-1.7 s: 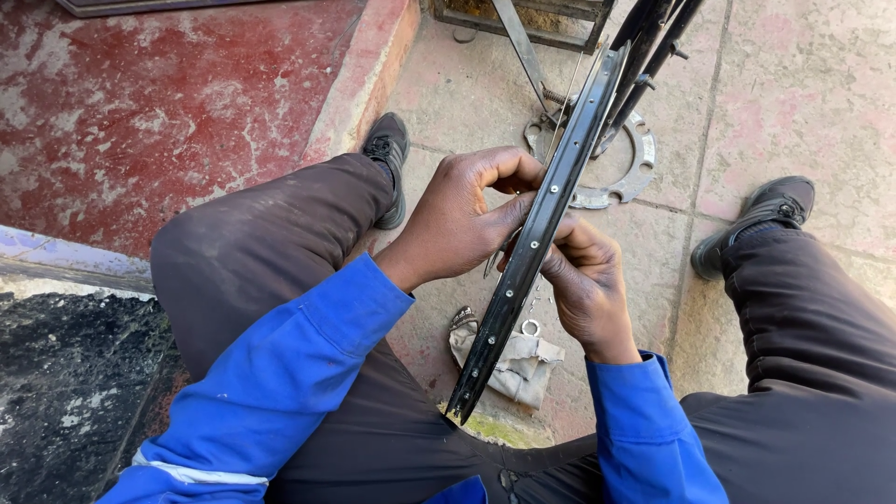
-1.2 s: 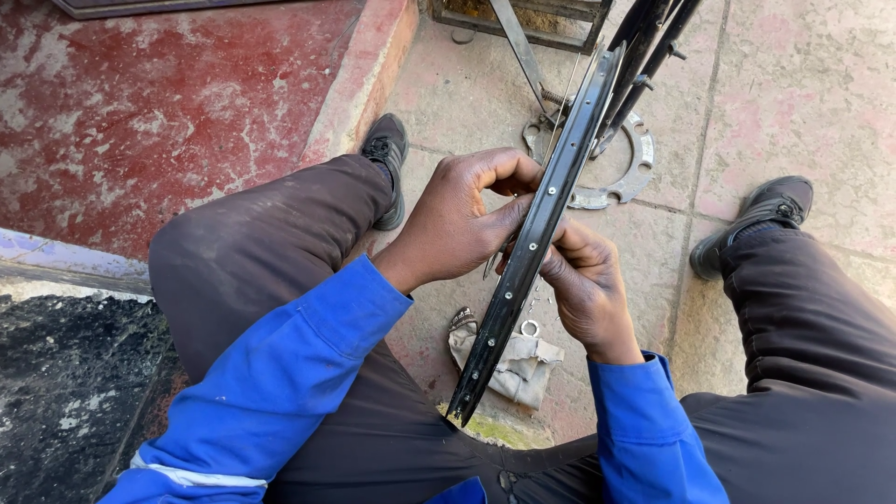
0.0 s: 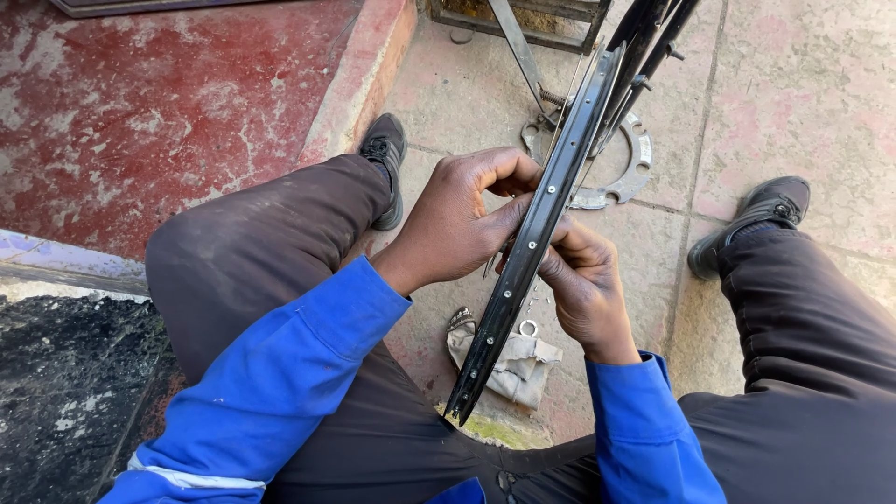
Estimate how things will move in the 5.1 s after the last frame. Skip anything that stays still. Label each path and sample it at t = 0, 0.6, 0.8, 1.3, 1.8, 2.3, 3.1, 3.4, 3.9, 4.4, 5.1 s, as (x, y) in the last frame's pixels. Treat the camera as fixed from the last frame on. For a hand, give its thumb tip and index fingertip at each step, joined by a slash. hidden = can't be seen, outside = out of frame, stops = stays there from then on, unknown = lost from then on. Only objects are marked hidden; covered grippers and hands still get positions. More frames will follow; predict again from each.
left hand: (537, 198)/(547, 198) (536, 196)/(546, 196) (539, 197)/(546, 197) (537, 197)/(544, 197) (538, 197)/(544, 198) (536, 196)/(543, 196) (538, 197)/(545, 198) (541, 199)/(545, 196) (544, 215)/(544, 202) (560, 230)/(527, 216) (552, 214)/(533, 215)
right hand: (528, 253)/(524, 260) (517, 260)/(527, 246) (525, 252)/(526, 253) (527, 249)/(520, 254) (530, 249)/(525, 252) (515, 261)/(524, 250) (517, 263)/(524, 255) (525, 256)/(515, 266) (519, 265)/(505, 258) (506, 277)/(501, 270) (504, 275)/(503, 268)

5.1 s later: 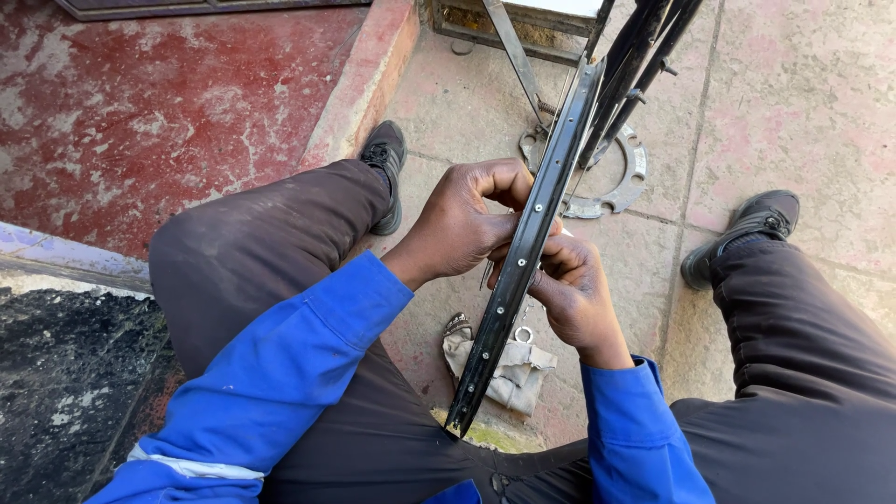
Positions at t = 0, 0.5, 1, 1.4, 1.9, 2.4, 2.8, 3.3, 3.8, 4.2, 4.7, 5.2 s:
black spoked bicycle wheel: (524, 251) (521, 251) (519, 250) (517, 250) (524, 248) (522, 244) (516, 244) (518, 249) (527, 252) (515, 250) (501, 255) (486, 258)
left hand: (549, 216)/(531, 216) (547, 221)/(526, 223) (547, 220)/(528, 217) (549, 219)/(527, 218) (542, 220)/(537, 200) (520, 203)/(525, 177) (520, 245)/(514, 230) (526, 246)/(515, 230) (456, 153)/(492, 148) (529, 213)/(539, 185) (509, 215)/(501, 201) (549, 230)/(535, 209)
right hand: (502, 274)/(502, 267) (514, 282)/(506, 264) (519, 283)/(518, 272) (520, 280)/(519, 267) (523, 262)/(514, 262) (534, 251)/(519, 242) (530, 258)/(520, 249) (527, 265)/(518, 243) (526, 259)/(506, 260) (518, 270)/(511, 264) (508, 276)/(496, 260) (503, 275)/(496, 273)

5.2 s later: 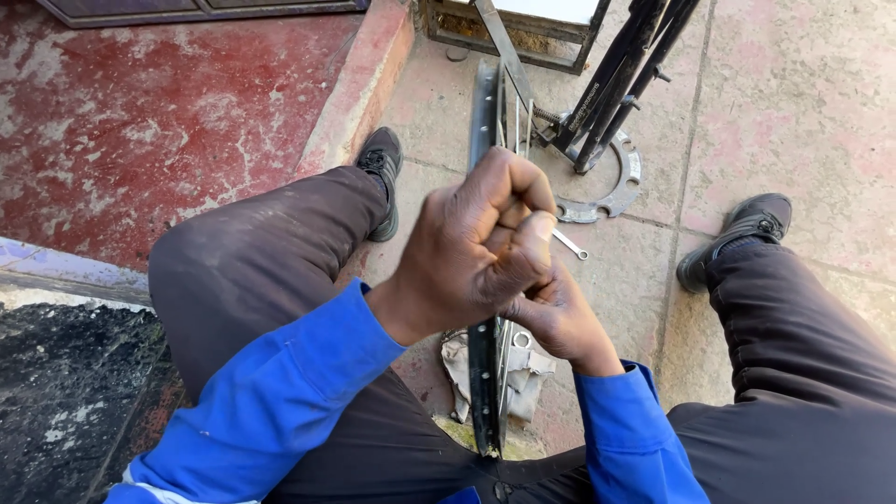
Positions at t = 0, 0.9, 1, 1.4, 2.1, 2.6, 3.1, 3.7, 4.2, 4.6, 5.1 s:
black spoked bicycle wheel: (490, 263) (479, 265) (479, 265) (479, 265) (479, 265) (486, 251) (494, 250) (533, 271) (514, 271) (504, 260) (504, 266)
left hand: (555, 236)/(539, 214) (574, 306)/(584, 264) (567, 299)/(583, 262) (567, 307)/(590, 290) (561, 249)/(552, 258) (514, 163)/(492, 107) (507, 140)/(517, 102) (560, 144)/(541, 106) (542, 258)/(495, 152) (534, 255)/(508, 174) (539, 246)/(497, 152)
right hand: (504, 278)/(497, 276) (602, 228)/(575, 261) (601, 230)/(581, 267) (624, 223)/(582, 264) (566, 286)/(561, 296) (584, 209)/(583, 197) (502, 272)/(504, 250) (549, 225)/(559, 212) (527, 187)/(531, 173) (572, 162)/(577, 157) (518, 182)/(525, 171)

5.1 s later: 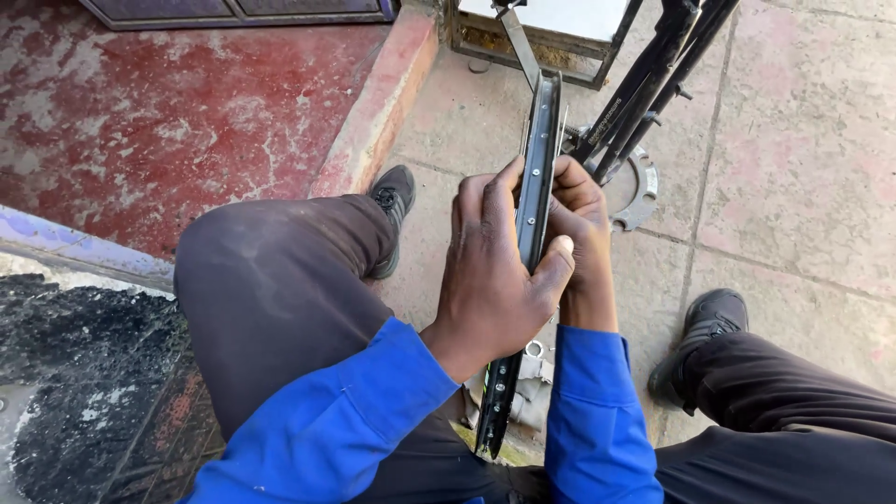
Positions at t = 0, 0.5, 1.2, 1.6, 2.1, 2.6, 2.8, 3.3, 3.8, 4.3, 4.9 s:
left hand: (557, 249)/(520, 159) (561, 244)/(526, 169) (561, 250)/(519, 170) (564, 255)/(522, 173) (564, 256)/(522, 168) (560, 252)/(519, 171) (563, 255)/(524, 172) (559, 255)/(520, 176) (567, 242)/(518, 159) (532, 177)/(533, 164) (538, 154)/(523, 152)
right hand: (533, 190)/(541, 180) (532, 198)/(535, 176) (535, 188)/(524, 175) (535, 194)/(527, 180) (538, 190)/(527, 182) (533, 205)/(531, 153) (540, 192)/(531, 168) (536, 189)/(538, 172) (535, 198)/(530, 163) (544, 192)/(537, 165) (528, 184)/(527, 168)

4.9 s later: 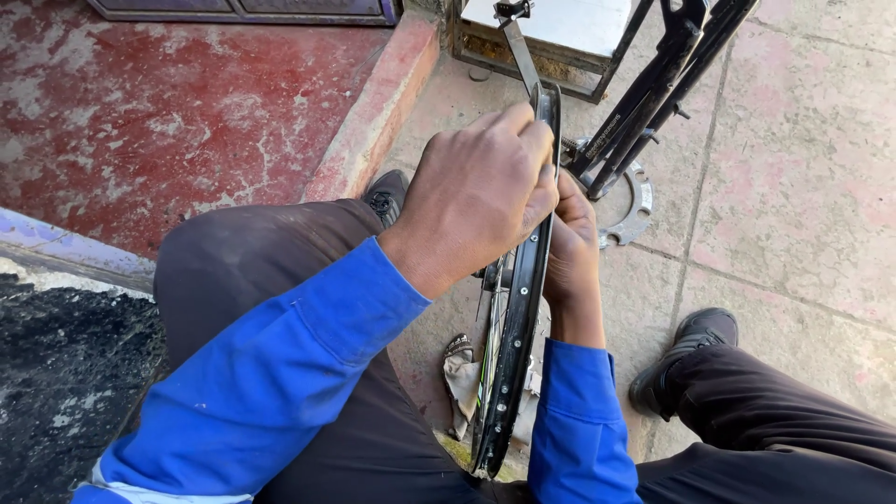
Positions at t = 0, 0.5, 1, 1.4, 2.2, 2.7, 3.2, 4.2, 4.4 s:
left hand: (541, 166)/(525, 164) (518, 140)/(506, 189) (527, 167)/(532, 194) (516, 163)/(530, 198) (565, 207)/(548, 196) (554, 192)/(547, 191) (527, 187)/(538, 147) (521, 183)/(542, 151) (527, 185)/(546, 153)
right hand: (528, 195)/(527, 179) (513, 259)/(515, 252) (538, 198)/(531, 206) (537, 213)/(536, 207) (583, 174)/(559, 210) (538, 213)/(534, 185) (529, 199)/(521, 190) (530, 208)/(527, 190) (539, 197)/(527, 195)

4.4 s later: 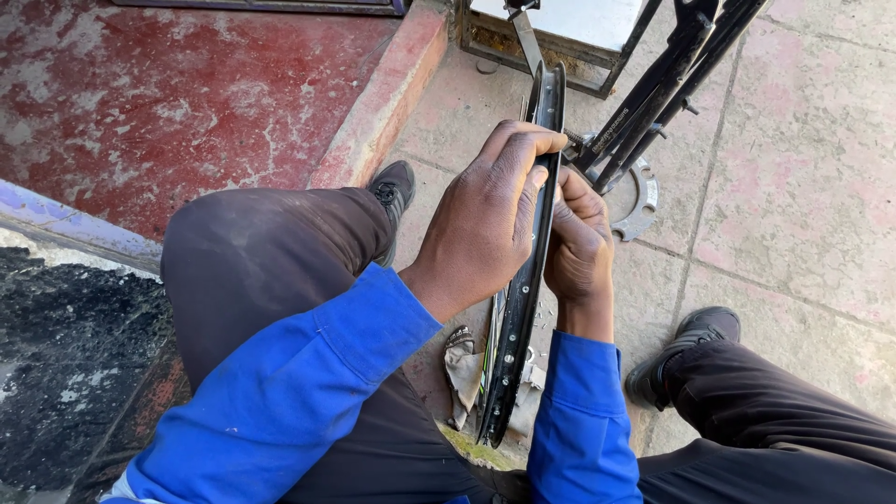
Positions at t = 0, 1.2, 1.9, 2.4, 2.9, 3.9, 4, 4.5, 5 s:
black spoked bicycle wheel: (521, 258) (515, 261) (517, 264) (513, 265) (517, 265) (515, 266) (514, 266) (509, 266) (501, 266)
left hand: (538, 174)/(557, 142) (524, 193)/(512, 190) (522, 200)/(504, 197) (518, 210)/(502, 205) (521, 212)/(505, 207) (526, 205)/(510, 200) (525, 207)/(510, 196) (549, 185)/(535, 173) (559, 171)/(527, 137)
right hand: (548, 189)/(536, 186) (526, 217)/(517, 196) (522, 218)/(520, 210) (519, 224)/(519, 216) (522, 222)/(521, 214) (524, 226)/(518, 209) (523, 226)/(519, 211) (520, 237)/(516, 190) (570, 173)/(540, 191)

